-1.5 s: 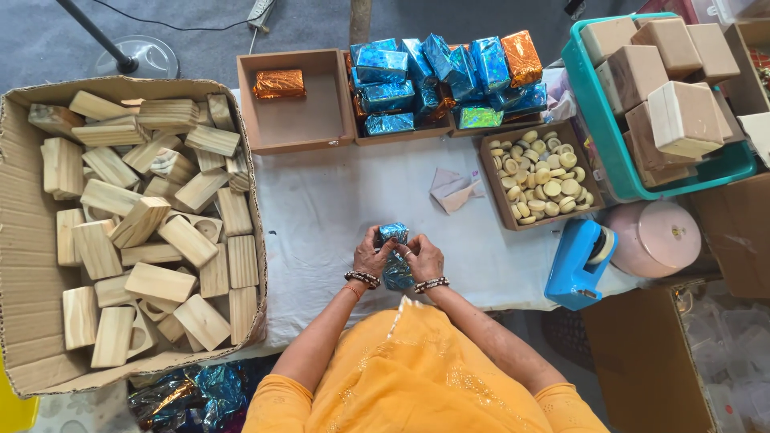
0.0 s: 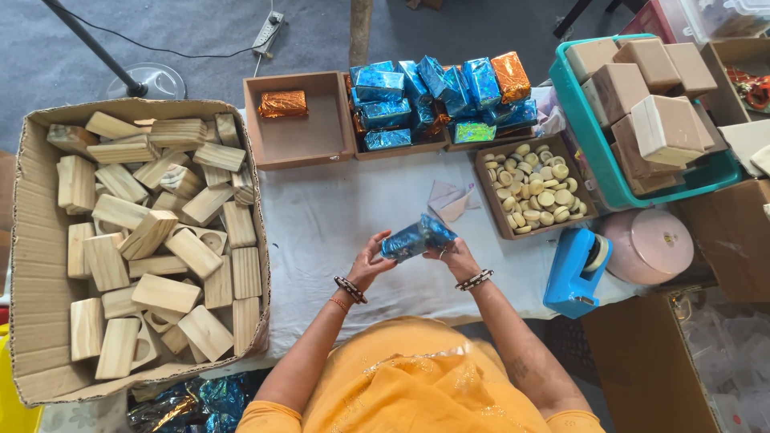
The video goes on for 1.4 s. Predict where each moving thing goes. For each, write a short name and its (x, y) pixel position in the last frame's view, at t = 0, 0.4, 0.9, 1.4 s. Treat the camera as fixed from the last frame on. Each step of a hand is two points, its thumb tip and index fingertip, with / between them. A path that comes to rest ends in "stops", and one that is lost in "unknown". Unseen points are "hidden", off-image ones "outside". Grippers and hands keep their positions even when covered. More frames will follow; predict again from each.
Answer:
left hand: (394, 261)/(389, 232) (398, 256)/(402, 242) (404, 246)/(403, 235) (404, 248)/(393, 223)
right hand: (428, 250)/(424, 228) (419, 261)/(408, 237) stops

